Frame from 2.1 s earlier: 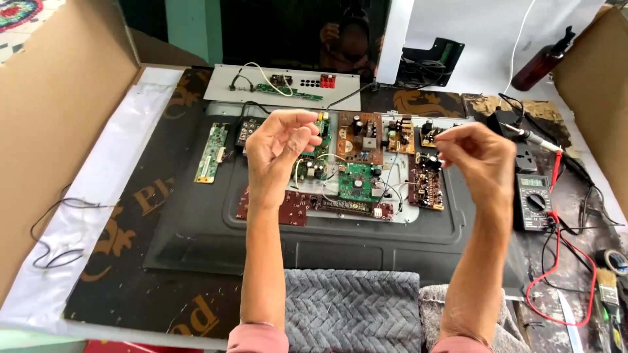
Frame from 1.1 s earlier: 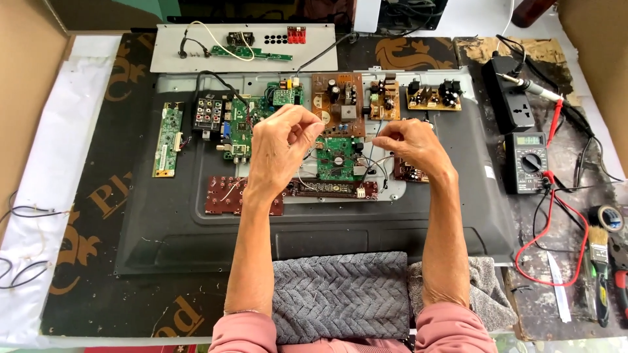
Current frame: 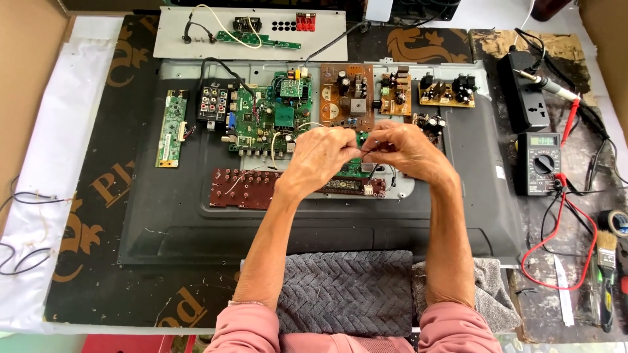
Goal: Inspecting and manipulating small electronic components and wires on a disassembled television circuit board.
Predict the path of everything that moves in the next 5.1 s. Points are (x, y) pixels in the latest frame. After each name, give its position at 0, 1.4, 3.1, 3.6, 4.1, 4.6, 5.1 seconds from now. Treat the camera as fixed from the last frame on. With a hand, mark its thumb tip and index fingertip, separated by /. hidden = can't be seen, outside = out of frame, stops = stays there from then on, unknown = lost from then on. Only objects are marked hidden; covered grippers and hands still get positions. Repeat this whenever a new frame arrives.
thin dark wire: (362, 152) (373, 127) (357, 112) (358, 107) (348, 108) (332, 129) (354, 136)
left hand: (354, 146)/(350, 156) (375, 124)/(375, 116) (355, 119)/(355, 120) (350, 118)/(351, 118) (344, 113)/(344, 113) (320, 108)/(320, 111) (327, 106)/(332, 109)
right hand: (364, 160)/(362, 153) (374, 140)/(373, 140) unknown

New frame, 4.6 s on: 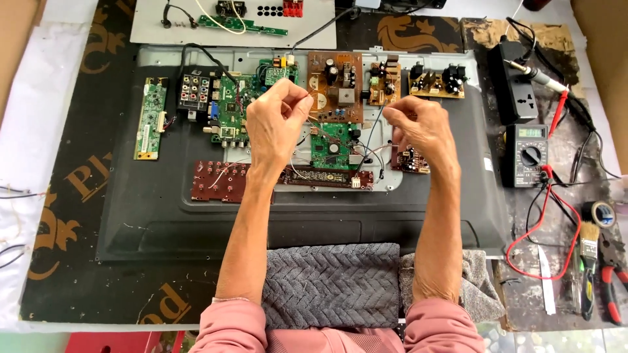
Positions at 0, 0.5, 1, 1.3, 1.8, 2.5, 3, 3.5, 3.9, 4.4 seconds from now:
thin dark wire: (319, 120) (342, 126) (367, 139) (366, 140) (365, 130) (361, 137) (373, 130) stops
left hand: (306, 97)/(307, 100) (314, 94)/(318, 98) (369, 156)/(369, 143) (370, 155)/(366, 154) (365, 151)/(366, 154) (362, 151)/(366, 153) (374, 134)/(374, 136) stops
right hand: (385, 110)/(389, 113) (365, 128)/(369, 132) (365, 137)/(370, 138) (364, 138)/(367, 140) (382, 117)/(380, 110) (406, 119)/(402, 115) (377, 132)/(378, 127) (374, 125)/(376, 123) (378, 114)/(379, 117) (373, 137)/(375, 122)

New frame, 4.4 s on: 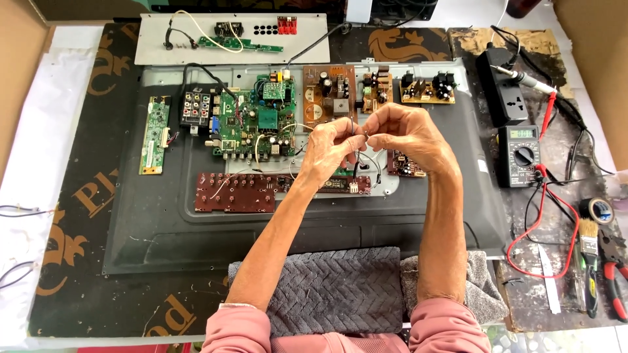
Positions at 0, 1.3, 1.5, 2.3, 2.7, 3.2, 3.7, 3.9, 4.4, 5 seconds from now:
thin dark wire: (363, 136) (363, 132) (364, 137) (362, 138) (358, 138) (357, 136) (349, 128) (354, 131) stops
left hand: (367, 139)/(365, 139) (362, 129)/(361, 125) (367, 136)/(361, 131) (367, 135)/(361, 133) (363, 128)/(352, 130) (356, 131)/(359, 123) (338, 125)/(343, 117) (353, 134)/(354, 127) (351, 134)/(350, 133) (355, 134)/(354, 135)
right hand: (365, 143)/(367, 129) (356, 146)/(355, 144) (356, 150)/(357, 150) (351, 155)/(356, 155) (350, 155)/(352, 153) (355, 146)/(356, 142) (358, 140)/(360, 137) (360, 140)/(361, 138) (374, 144)/(375, 143) (387, 151)/(388, 150)

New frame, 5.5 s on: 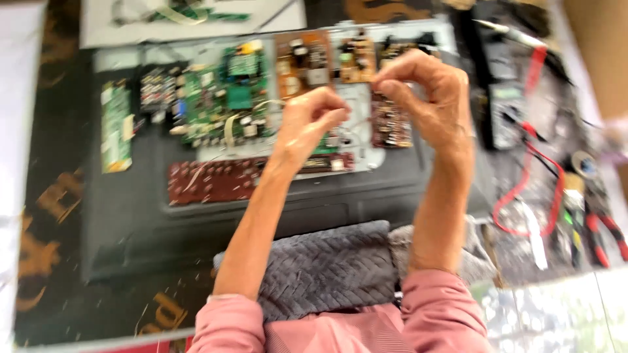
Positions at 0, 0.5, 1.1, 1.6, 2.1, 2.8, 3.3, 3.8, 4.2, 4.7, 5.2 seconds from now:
light grey cloth rag: (456, 253) (456, 253) (438, 250) (440, 251) (482, 253) (445, 257) (462, 262) stops
flat silver blade: (535, 238) (535, 238) (535, 238) (535, 238) (535, 238) (535, 238) (532, 225) (543, 264) (512, 171) (342, 81) (344, 93)
thin dark wire: (350, 112) (348, 123) (353, 125) (352, 122) (349, 119) (351, 120) (357, 122) (352, 121) (350, 119) (332, 95) (340, 108)
left hand: (349, 113)/(347, 115) (347, 123)/(350, 115) (353, 111)/(348, 112) (356, 111)/(351, 112) (350, 116)/(347, 114) (351, 116)/(351, 115) (359, 112)/(355, 114) (351, 117)/(350, 114) (352, 117)/(351, 111) (335, 104)/(336, 98) (339, 104)/(337, 100)
right hand: (377, 82)/(378, 82) (560, 174)/(563, 172) (470, 266)/(478, 249) (440, 257)/(444, 222) (479, 259)/(493, 252) (440, 300)/(444, 268) (532, 246)/(550, 249) (537, 282)/(544, 278) (484, 197)/(495, 177) (353, 98)/(349, 85) (352, 108)/(349, 87)

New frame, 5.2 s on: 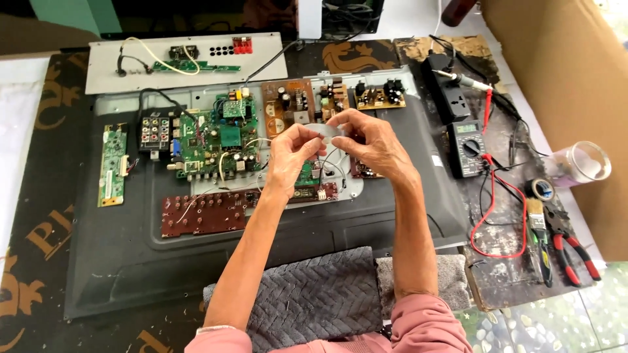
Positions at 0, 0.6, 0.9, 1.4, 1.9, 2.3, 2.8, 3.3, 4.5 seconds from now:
flat silver blade: (326, 131) (321, 137) (313, 135) (312, 136) (322, 135) (324, 135) (323, 135) (326, 134) (319, 136)
right hand: (333, 144)/(329, 127) (322, 145)/(314, 128) (322, 147)/(315, 128) (321, 147)/(315, 128) (321, 144)/(316, 128) (321, 144)/(316, 127) (322, 143)/(317, 127) (322, 142)/(317, 125) (314, 148)/(315, 132)

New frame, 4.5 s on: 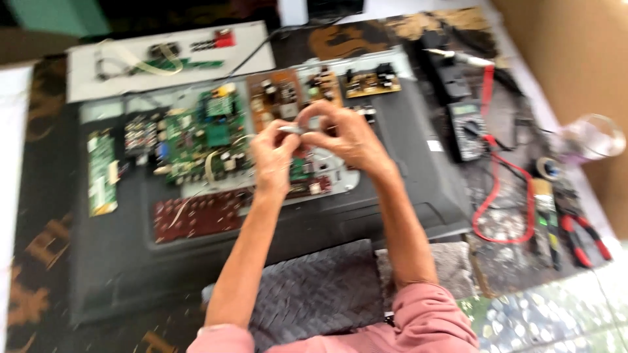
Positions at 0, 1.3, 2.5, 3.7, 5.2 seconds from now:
left hand: (299, 135)/(301, 131) (302, 130)/(299, 128) (292, 125)/(297, 127) (289, 124)/(294, 126) (294, 124)/(294, 125)

